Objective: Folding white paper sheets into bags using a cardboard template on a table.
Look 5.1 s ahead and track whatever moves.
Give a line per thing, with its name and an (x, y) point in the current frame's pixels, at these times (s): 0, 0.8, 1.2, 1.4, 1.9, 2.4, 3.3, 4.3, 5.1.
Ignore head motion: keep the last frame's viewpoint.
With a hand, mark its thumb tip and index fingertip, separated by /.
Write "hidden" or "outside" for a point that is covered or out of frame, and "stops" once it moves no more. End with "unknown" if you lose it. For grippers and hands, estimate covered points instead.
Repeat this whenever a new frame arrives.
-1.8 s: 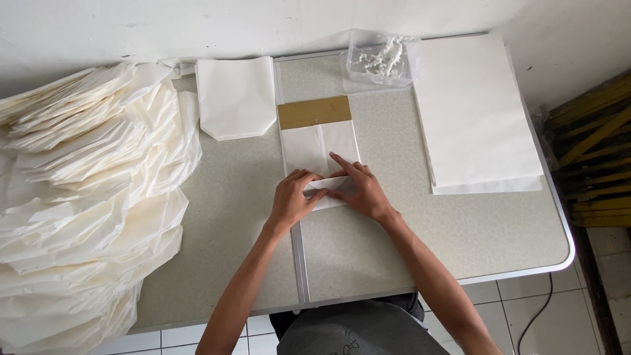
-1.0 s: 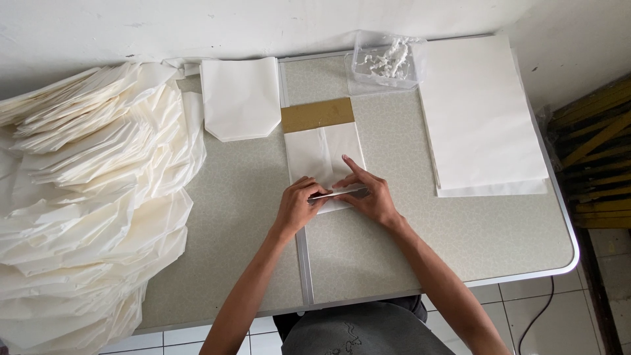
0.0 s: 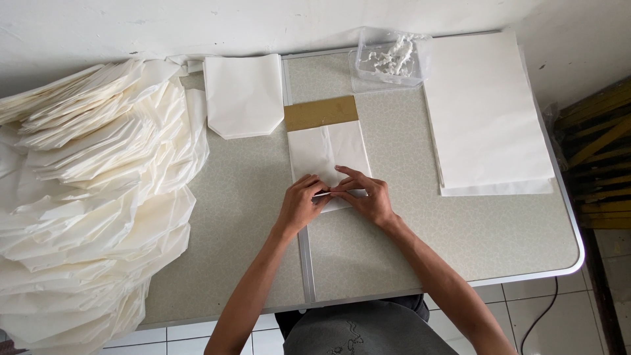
left hand: (333, 196)/(328, 194) (333, 193)/(338, 189) (326, 193)/(337, 188) (323, 193)/(336, 184) (328, 194)/(334, 190) (335, 205)/(338, 181) (332, 204)/(338, 185) (330, 214)/(337, 185) (332, 214)/(333, 207)
right hand: (337, 194)/(336, 166) (346, 195)/(343, 169) (350, 193)/(347, 159) (354, 192)/(345, 164) (347, 193)/(338, 167) (334, 206)/(334, 159) (335, 208)/(336, 158) (350, 209)/(339, 164) (345, 206)/(341, 171)

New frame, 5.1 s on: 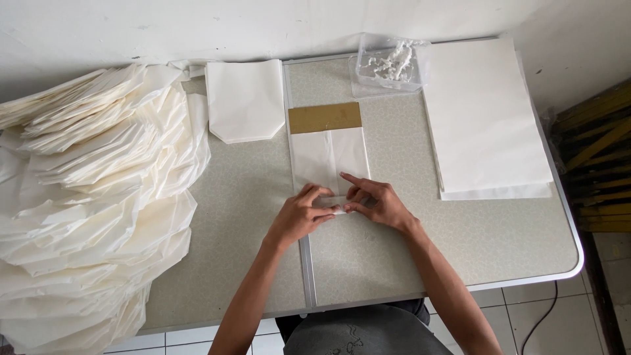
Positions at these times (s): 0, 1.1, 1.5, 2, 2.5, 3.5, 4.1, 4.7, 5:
white paper bag: (330, 168) (340, 166) (343, 159) (336, 160) (341, 163) (397, 132) (447, 120) (321, 154) (325, 152)
brown cardboard template: (325, 118) (340, 112) (292, 163) (300, 151) (300, 156) (328, 143) (322, 126) (379, 122) (379, 122)
left hand: (334, 218)/(335, 211) (318, 211)/(317, 208) (287, 162)/(263, 158) (288, 176)/(285, 178) (287, 178)/(286, 188) (275, 169)/(280, 173) (261, 159)/(268, 163) (306, 202)/(319, 164) (340, 199)/(352, 187)
right hand: (347, 210)/(343, 176) (369, 204)/(375, 189) (396, 147)/(405, 128) (389, 147)/(395, 124) (394, 147)/(406, 124) (429, 137)/(478, 119) (486, 136)/(535, 132) (325, 200)/(332, 153) (368, 164)/(374, 132)

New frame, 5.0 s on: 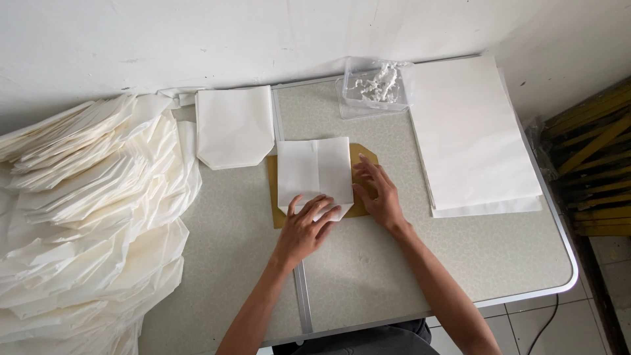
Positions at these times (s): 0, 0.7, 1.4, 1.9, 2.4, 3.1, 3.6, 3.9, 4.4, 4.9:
white paper bag: (314, 176) (312, 169) (303, 176) (301, 177) (300, 177) (303, 184) (299, 189) stops
left hand: (331, 222)/(343, 209) (335, 216)/(335, 200) (334, 212)/(331, 214) (334, 213)/(331, 213) (337, 217)/(335, 209) (340, 223)/(342, 213) (347, 229)/(343, 213) (346, 229)/(342, 213) (344, 228)/(343, 215) (337, 222)/(341, 211)
right hand: (357, 185)/(361, 155) (328, 209)/(342, 160) (333, 208)/(346, 158) (337, 196)/(355, 142) (334, 197)/(341, 158) (341, 206)/(342, 171) (342, 193)/(349, 159) (339, 179)/(346, 149) (335, 161)/(344, 135) (331, 149)/(337, 134)

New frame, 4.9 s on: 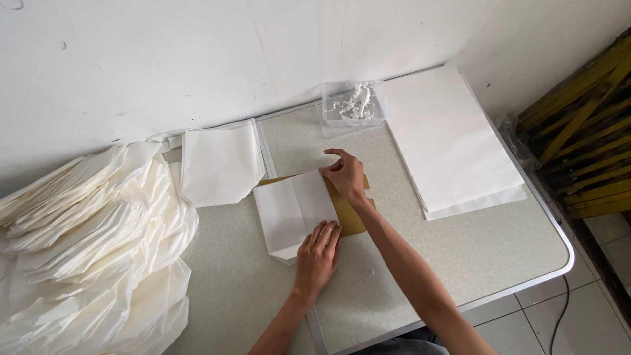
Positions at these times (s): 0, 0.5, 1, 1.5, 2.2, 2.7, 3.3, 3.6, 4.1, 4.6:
white paper bag: (296, 213) (302, 202) (297, 209) (298, 211) (303, 206) (305, 203) (303, 199) (303, 199) (300, 193) (294, 204)
left hand: (337, 238)/(339, 227) (333, 235)/(338, 226) (342, 240)/(340, 224) (340, 239)/(340, 225) (340, 238)/(342, 233) (278, 249)/(287, 247) (308, 225)/(291, 210) (323, 244)/(327, 230) (326, 232)/(321, 219) (331, 233)/(325, 227)
right hand: (321, 169)/(325, 154) (340, 217)/(335, 194) (338, 204)/(338, 177) (328, 174)/(324, 164) (363, 170)/(363, 170) (368, 167)/(369, 169) (357, 170)/(359, 168) (345, 187)/(342, 184) (325, 218)/(316, 209) (334, 218)/(324, 184)

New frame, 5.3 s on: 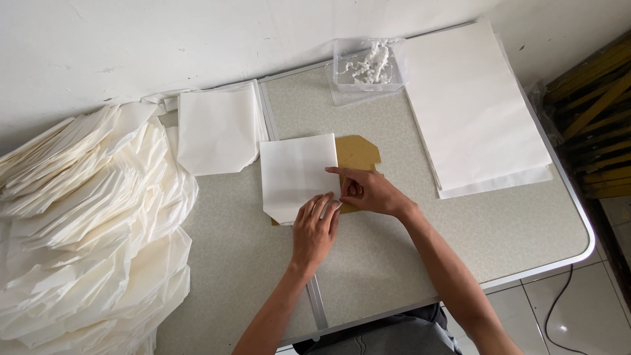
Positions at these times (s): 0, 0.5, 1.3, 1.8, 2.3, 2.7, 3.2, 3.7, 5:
white paper bag: (300, 177) (299, 178) (296, 178) (296, 180) (297, 181) (304, 169) (303, 170) (303, 171) (313, 164)
left hand: (338, 212)/(338, 205) (339, 213)/(341, 204) (338, 214)/(341, 203) (337, 215)/(341, 203) (337, 214)/(342, 203) (337, 210)/(336, 204) (335, 209)/(334, 209) (335, 210)/(334, 210) (309, 210)/(317, 191)
right hand: (346, 200)/(328, 171) (344, 198)/(334, 167) (342, 186)/(336, 157) (332, 156)/(329, 131) (327, 140)/(327, 121) (336, 197)/(328, 172) (342, 190)/(345, 151) (350, 153)/(356, 122) (362, 154)/(359, 143)

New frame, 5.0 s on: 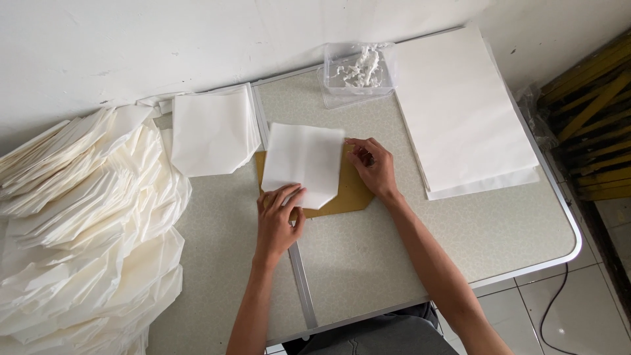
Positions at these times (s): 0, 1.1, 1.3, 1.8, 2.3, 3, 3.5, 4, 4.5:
white paper bag: (303, 165) (283, 167) stops
left hand: (299, 210)/(307, 192) (313, 195)/(313, 186) stops
right hand: (351, 155)/(348, 144) (334, 176)/(329, 144) (336, 174)/(330, 142) (335, 177)/(330, 146) (332, 182)/(326, 156) (334, 183)/(323, 159) (316, 190)/(321, 150) (320, 197)/(323, 152) (324, 196)/(324, 148)

